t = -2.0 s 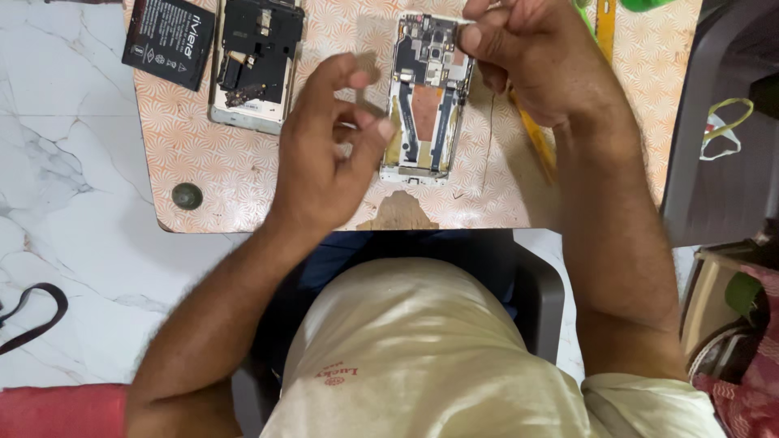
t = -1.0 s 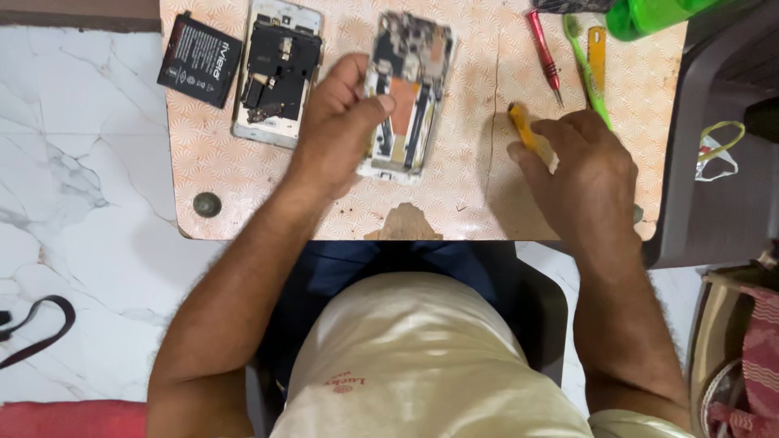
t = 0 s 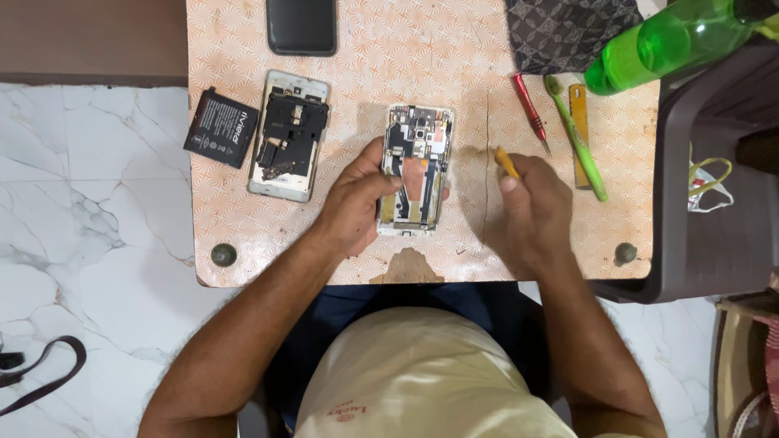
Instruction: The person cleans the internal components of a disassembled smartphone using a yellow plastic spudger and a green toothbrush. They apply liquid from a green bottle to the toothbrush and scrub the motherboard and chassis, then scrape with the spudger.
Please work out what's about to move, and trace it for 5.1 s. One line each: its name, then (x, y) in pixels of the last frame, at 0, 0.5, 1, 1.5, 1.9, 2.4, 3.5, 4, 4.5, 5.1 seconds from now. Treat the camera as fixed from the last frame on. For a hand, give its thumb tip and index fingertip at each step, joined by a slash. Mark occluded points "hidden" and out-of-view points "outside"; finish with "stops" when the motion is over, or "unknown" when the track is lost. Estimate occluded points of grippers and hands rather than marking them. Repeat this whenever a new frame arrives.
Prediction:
yellow utility knife (spudger): (516, 180) (525, 172) (523, 184) (532, 202) (524, 216) hidden (480, 213) (494, 186) (498, 183) (504, 185)
left hand: (398, 186)/(419, 148) (397, 184)/(419, 152) (397, 185)/(419, 151) (398, 187)/(417, 162) (400, 191)/(421, 163) (402, 184)/(425, 150) (401, 181)/(407, 146) (410, 188)/(416, 146) (413, 191)/(421, 156) (414, 181)/(422, 162)
right hand: (507, 176)/(504, 161) (514, 176)/(525, 161) (508, 183)/(514, 166) (516, 204)/(528, 172) (501, 215)/(501, 195) (544, 230)/(537, 211) (479, 225)/(481, 209) (484, 194)/(489, 179) stops

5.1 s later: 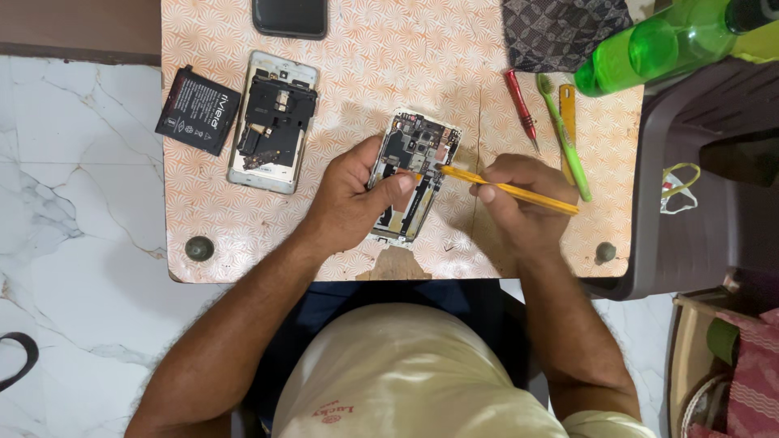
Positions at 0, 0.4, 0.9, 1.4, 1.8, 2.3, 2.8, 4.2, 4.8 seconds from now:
yellow utility knife (spudger): (510, 190) (504, 195) (508, 180) (502, 180) (486, 189) (482, 187) (476, 194) (473, 182) (515, 207)
left hand: (410, 178)/(419, 159) (410, 176)/(416, 165) (412, 175)/(418, 164) (411, 178)/(420, 156) (397, 192)/(425, 144) (396, 195)/(432, 151) (397, 195)/(433, 155) (396, 183)/(423, 155) (392, 179)/(420, 155)
right hand: (485, 189)/(491, 179) (476, 190)/(483, 181) (486, 179)/(488, 169) (482, 184)/(483, 171) (465, 186)/(467, 176) (458, 183)/(461, 173) (452, 189)/(457, 178) (454, 186)/(455, 174) (489, 200)/(496, 190)

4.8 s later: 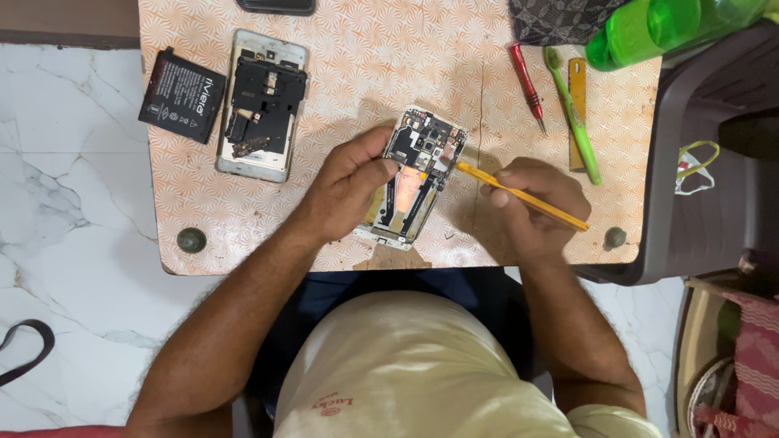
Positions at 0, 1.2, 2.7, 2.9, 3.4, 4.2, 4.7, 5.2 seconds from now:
yellow utility knife (spudger): (522, 196) (464, 230) (502, 214) (498, 220) (498, 216) (468, 221) (447, 225) (445, 225)
left hand: (391, 168)/(421, 141) (389, 166)/(420, 140) (391, 166)/(422, 136) (390, 165)/(421, 135) (390, 173)/(420, 139) (400, 180)/(423, 144) stops
right hand: (495, 188)/(501, 177) (441, 222)/(446, 214) (478, 209)/(483, 197) (476, 212)/(482, 201) (474, 208)/(480, 196) (449, 207)/(454, 202) (431, 217)/(432, 208) (431, 220)/(430, 209)

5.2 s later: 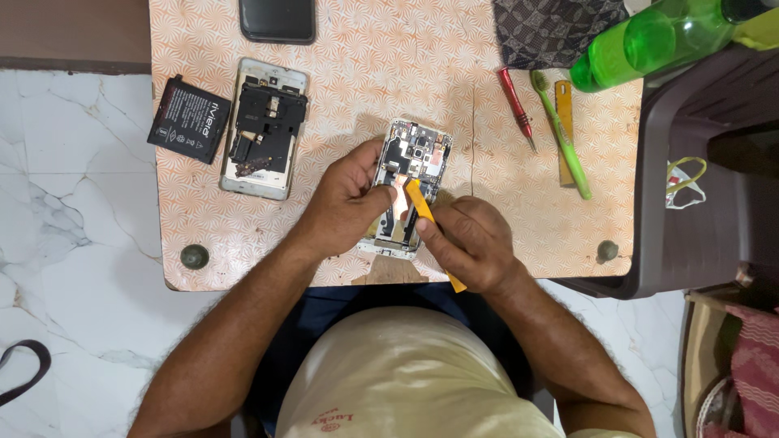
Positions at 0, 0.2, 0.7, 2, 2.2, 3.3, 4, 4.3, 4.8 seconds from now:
white phone chassis with exposed motherboard: (405, 189) (405, 188) (406, 189) (412, 204) (412, 205) (416, 208) (414, 206) (410, 204) (409, 201)
yellow utility knife (spudger): (436, 235) (436, 235) (433, 235) (525, 188) (527, 187) (530, 188) (537, 189) stops
left hand: (394, 191)/(412, 150) (395, 191)/(415, 151) (395, 188)/(412, 148) (390, 208)/(418, 179) (391, 207)/(418, 178) (394, 211)/(419, 188) (391, 206)/(416, 176) (387, 206)/(412, 175) (386, 203)/(409, 174)
right hand: (423, 230)/(421, 219) (424, 230)/(422, 219) (422, 227)/(421, 219) (517, 191)/(514, 172) (520, 189)/(516, 173) (525, 187)/(520, 170) (534, 195)/(527, 178) stops

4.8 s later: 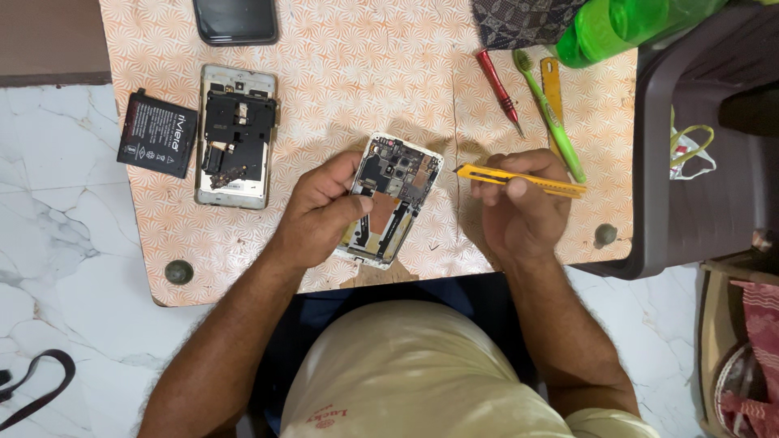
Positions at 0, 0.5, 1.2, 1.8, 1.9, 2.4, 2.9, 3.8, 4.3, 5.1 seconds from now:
white phone chassis with exposed motherboard: (389, 201) (385, 197) (378, 183) (376, 182) (376, 182) (377, 182) (376, 181) (380, 188) stops
yellow utility knife (spudger): (522, 181) (520, 182) (480, 216) (463, 207) (459, 206) (453, 204) (462, 207) (484, 196) stops
left hand: (365, 204)/(388, 172) (362, 200)/(384, 165) (368, 193)/(371, 153) (367, 195)/(368, 155) (369, 194)/(369, 156) (372, 195)/(370, 157) (371, 194)/(367, 150) (373, 194)/(372, 151) (375, 197)/(376, 153) (377, 198)/(374, 147)
right hand: (516, 187)/(511, 171) (515, 188)/(511, 171) (458, 199)/(471, 190) (440, 188)/(450, 184) (439, 186)/(448, 182) (432, 187)/(443, 181) (441, 191)/(454, 184) (462, 187)/(476, 178) (453, 188)/(469, 178) (456, 182)/(468, 176)

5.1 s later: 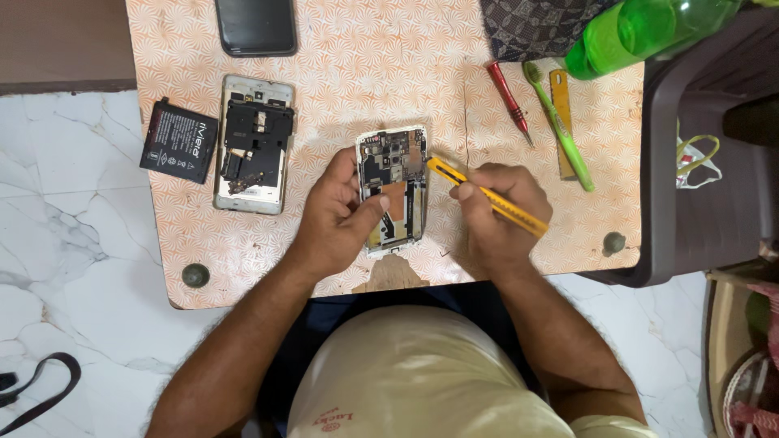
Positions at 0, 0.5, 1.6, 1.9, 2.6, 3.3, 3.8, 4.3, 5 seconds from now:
yellow utility knife (spudger): (487, 196) (478, 208) (472, 212) (466, 213) (487, 202) (501, 184) (497, 181) (507, 209) (512, 208)
left hand: (386, 200)/(383, 151) (387, 201)/(387, 158) (389, 201)/(381, 169) (391, 202)/(380, 174) (390, 201)/(381, 173) (387, 202)/(382, 170) (388, 202)/(384, 168) (390, 205)/(389, 171) (392, 205)/(393, 172)
right hand: (463, 184)/(475, 178) (457, 189)/(469, 185) (452, 192)/(466, 188) (445, 188)/(460, 188) (464, 187)/(477, 184) (484, 179)/(493, 174) (485, 175)/(490, 173) (484, 196)/(498, 189) (485, 194)/(503, 186)

